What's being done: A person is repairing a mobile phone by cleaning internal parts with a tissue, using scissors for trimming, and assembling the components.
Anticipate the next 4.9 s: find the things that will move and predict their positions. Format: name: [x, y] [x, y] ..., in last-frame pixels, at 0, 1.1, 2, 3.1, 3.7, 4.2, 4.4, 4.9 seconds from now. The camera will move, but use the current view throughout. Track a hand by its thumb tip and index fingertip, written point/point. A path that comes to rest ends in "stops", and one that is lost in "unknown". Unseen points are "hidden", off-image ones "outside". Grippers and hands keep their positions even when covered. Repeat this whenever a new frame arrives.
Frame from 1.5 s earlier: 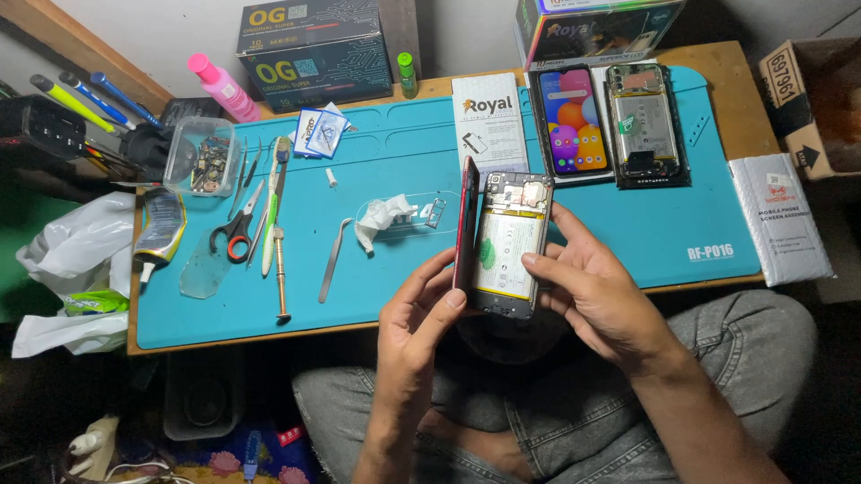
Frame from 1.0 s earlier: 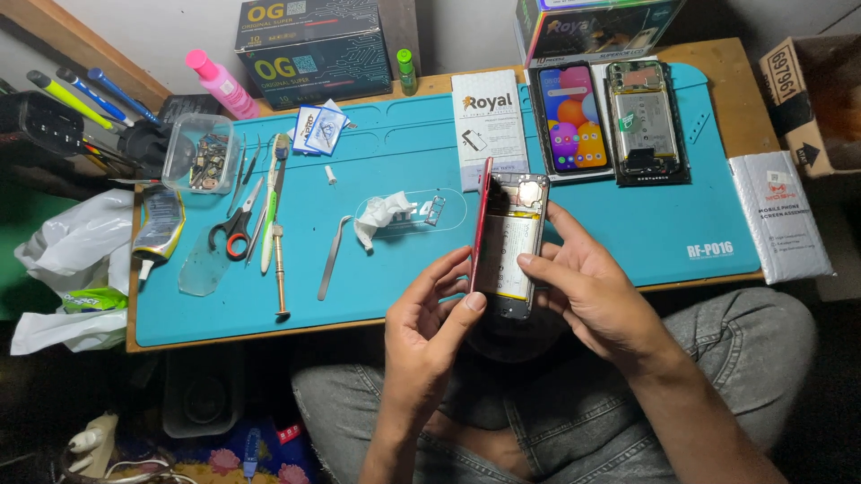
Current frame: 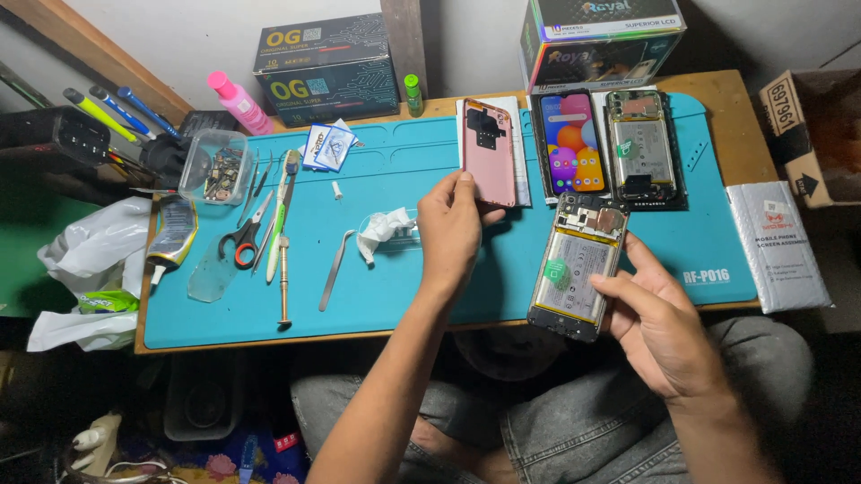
smartphone body with black screen: [579, 266] [485, 277] [464, 281] [501, 285] [516, 290] [505, 293] [503, 292] [511, 290]
red phone back cover with pink inside: [488, 153] [468, 173] stops
crumpled white tissue: [385, 230] hidden [427, 322] [411, 303] [462, 284] hidden hidden hidden
left hand: [467, 175]/[486, 172] [393, 232]/[398, 218] [442, 315]/[459, 296] [430, 275]/[437, 274] [462, 253]/[467, 245] [466, 244]/[471, 240] stops
right hand: [600, 281]/[589, 221] [508, 285]/[544, 187] [463, 304]/[462, 297] [501, 280]/[492, 244] [510, 282]/[503, 257] [492, 276]/[484, 251] [492, 273]/[482, 252] [505, 293]/[492, 267]

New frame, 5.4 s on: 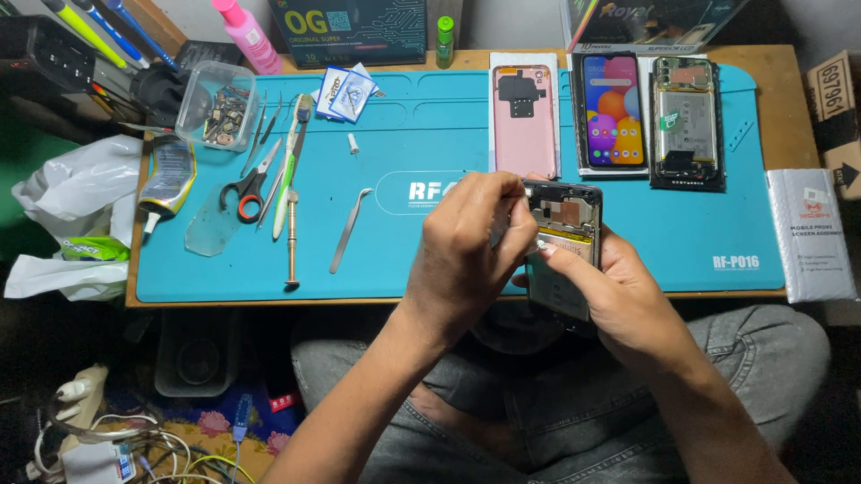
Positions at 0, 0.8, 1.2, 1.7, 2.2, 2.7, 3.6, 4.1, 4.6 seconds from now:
smartphone body with black screen: [564, 255] [559, 236] [557, 236] [549, 228] [549, 225] [557, 229] [569, 265] [569, 260] [560, 259]
crumpled white tissue: hidden [497, 220] hidden hidden hidden [481, 212] [462, 244] [473, 247] hidden
left hand: [517, 199]/[522, 194] [517, 200]/[518, 197] [517, 194]/[526, 192] [509, 206]/[509, 183] [508, 205]/[508, 183] [502, 199]/[498, 190] [488, 220]/[496, 231] [492, 226]/[504, 196] [505, 220]/[503, 206]
right hand: [543, 252]/[534, 229] [538, 248]/[518, 224] [537, 247]/[510, 219] [536, 245]/[513, 195] [537, 244]/[513, 196] [547, 240]/[528, 186] [570, 250]/[536, 227] [559, 251]/[537, 222] [553, 258]/[532, 223]

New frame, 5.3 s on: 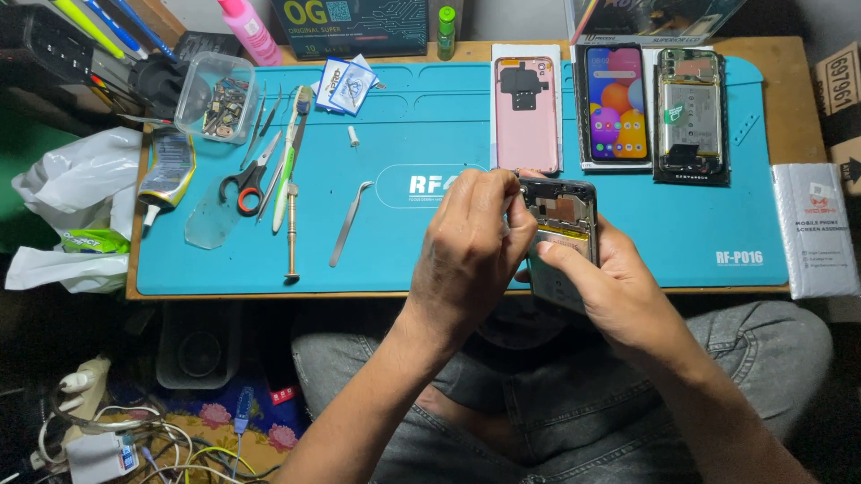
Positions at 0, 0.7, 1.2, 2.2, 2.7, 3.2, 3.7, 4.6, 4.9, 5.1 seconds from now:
smartphone body with black screen: [561, 247] [544, 223] [568, 241] [557, 250] [555, 249] [539, 222] [540, 221] [536, 226] [539, 247] [531, 245]
crumpled white tissue: hidden [499, 222] [474, 221] hidden hidden [483, 216] [476, 211] [422, 218] [406, 221] [323, 191]
left hand: [513, 202]/[516, 189] [501, 194]/[513, 195] [504, 203]/[503, 185] [503, 201]/[502, 190] [503, 201]/[506, 181] [498, 195]/[504, 193] [498, 195]/[501, 193] [499, 210]/[493, 185] [429, 202]/[430, 187] [333, 173]/[336, 161]
right hand: [549, 252]/[529, 196] [536, 250]/[512, 171] [557, 235]/[535, 204] [548, 248]/[530, 220] [543, 249]/[525, 226] [531, 252]/[511, 170] [531, 248]/[507, 173] [528, 253]/[501, 176] [530, 235]/[513, 212] [540, 239]/[522, 213]

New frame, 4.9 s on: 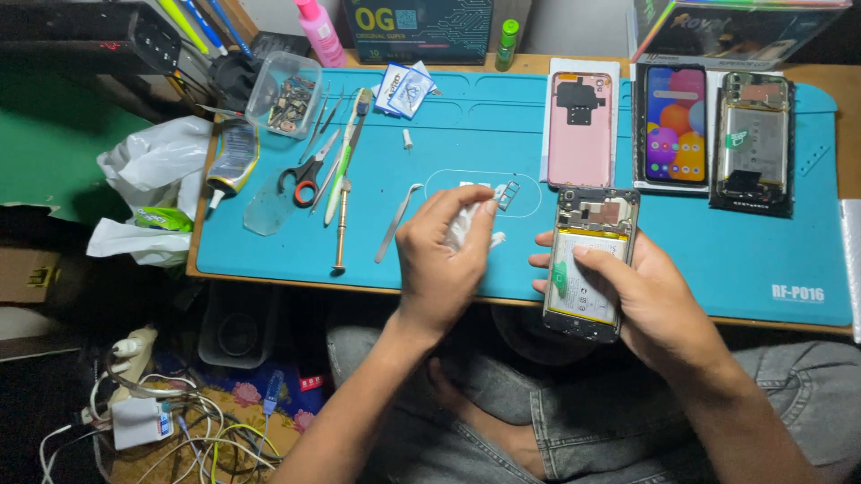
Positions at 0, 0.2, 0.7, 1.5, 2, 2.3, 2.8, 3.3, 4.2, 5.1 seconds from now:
smartphone body with black screen: [591, 265] [580, 261] [579, 268] [673, 257] [654, 258] [622, 262] [608, 255] [616, 254] [642, 251] hidden
red phone back cover with pink inside: [581, 129] [581, 129] [581, 129] [582, 120] [553, 183] [528, 204] [566, 210] [589, 223] [607, 246] [632, 257]
crumpled white tissue: [463, 226] [384, 190] [323, 181] stops
left hand: [489, 209]/[491, 196] [396, 174]/[399, 163] [425, 187]/[424, 164] [570, 138]/[540, 141] [530, 196]/[530, 150] [474, 191]/[521, 164] [549, 255]/[557, 198] [578, 270]/[579, 211] [618, 296]/[608, 224] [615, 292]/[637, 240]
right hand: [583, 252]/[565, 227] [591, 256]/[573, 229] [587, 266]/[562, 240] [693, 253]/[668, 217] [675, 263]/[653, 216] [642, 266]/[624, 219] [627, 271]/[610, 214] [625, 267]/[610, 214] [647, 249]/[606, 225] [647, 250]/[621, 223]

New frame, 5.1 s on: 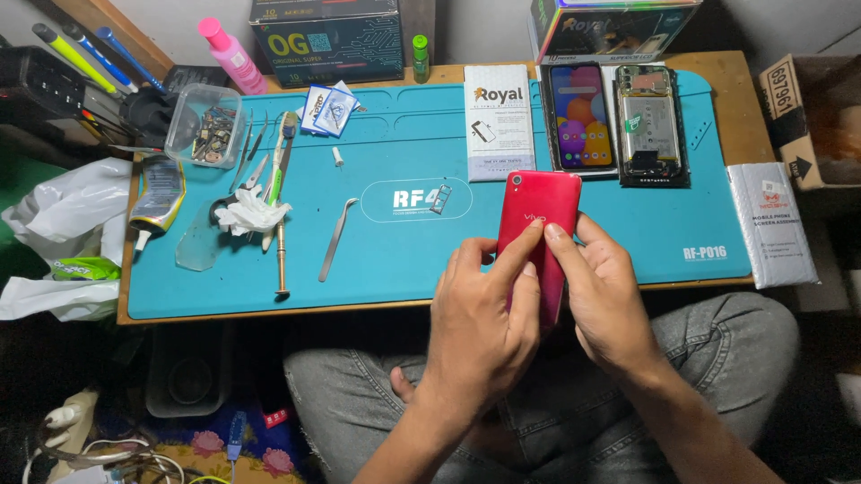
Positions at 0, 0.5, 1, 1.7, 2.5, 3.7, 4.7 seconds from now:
red phone back cover with pink inside: [538, 242] [525, 264] [560, 217] [550, 224] [499, 236] [508, 257] [503, 249]
left hand: [527, 275]/[538, 226] [493, 185]/[504, 192] [523, 267]/[534, 281] [548, 312]/[558, 263] [446, 238]/[462, 222] [492, 268]/[492, 253] [466, 258]/[462, 244]
right hand: [552, 234]/[529, 213] [533, 245]/[517, 221] [579, 198]/[566, 175] [577, 215]/[556, 180] [537, 255]/[547, 235] [527, 271]/[533, 255] [543, 261]/[551, 240]

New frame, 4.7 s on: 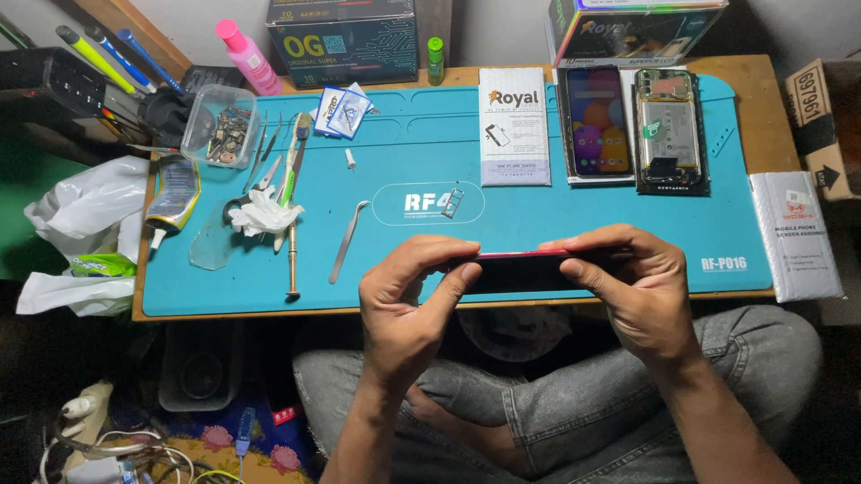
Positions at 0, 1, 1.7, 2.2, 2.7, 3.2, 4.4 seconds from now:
smartphone body with black screen: [518, 276] [527, 275] [537, 273] [527, 274] [533, 277] [526, 285] [530, 268]
red phone back cover with pink inside: [518, 254] [528, 250] [541, 255] [530, 248] [537, 261] [533, 267] [525, 247]
left hand: [480, 263]/[477, 249] [464, 273]/[460, 259] [529, 270]/[527, 252] [477, 265]/[461, 211] [476, 269]/[476, 244] [471, 273]/[476, 263] [483, 285]/[483, 267]
right hand: [558, 266]/[567, 245] [594, 243]/[602, 227] [522, 291]/[541, 242] [538, 289]/[545, 252] [540, 285]/[554, 257] [540, 290]/[556, 261] [561, 277]/[584, 227]

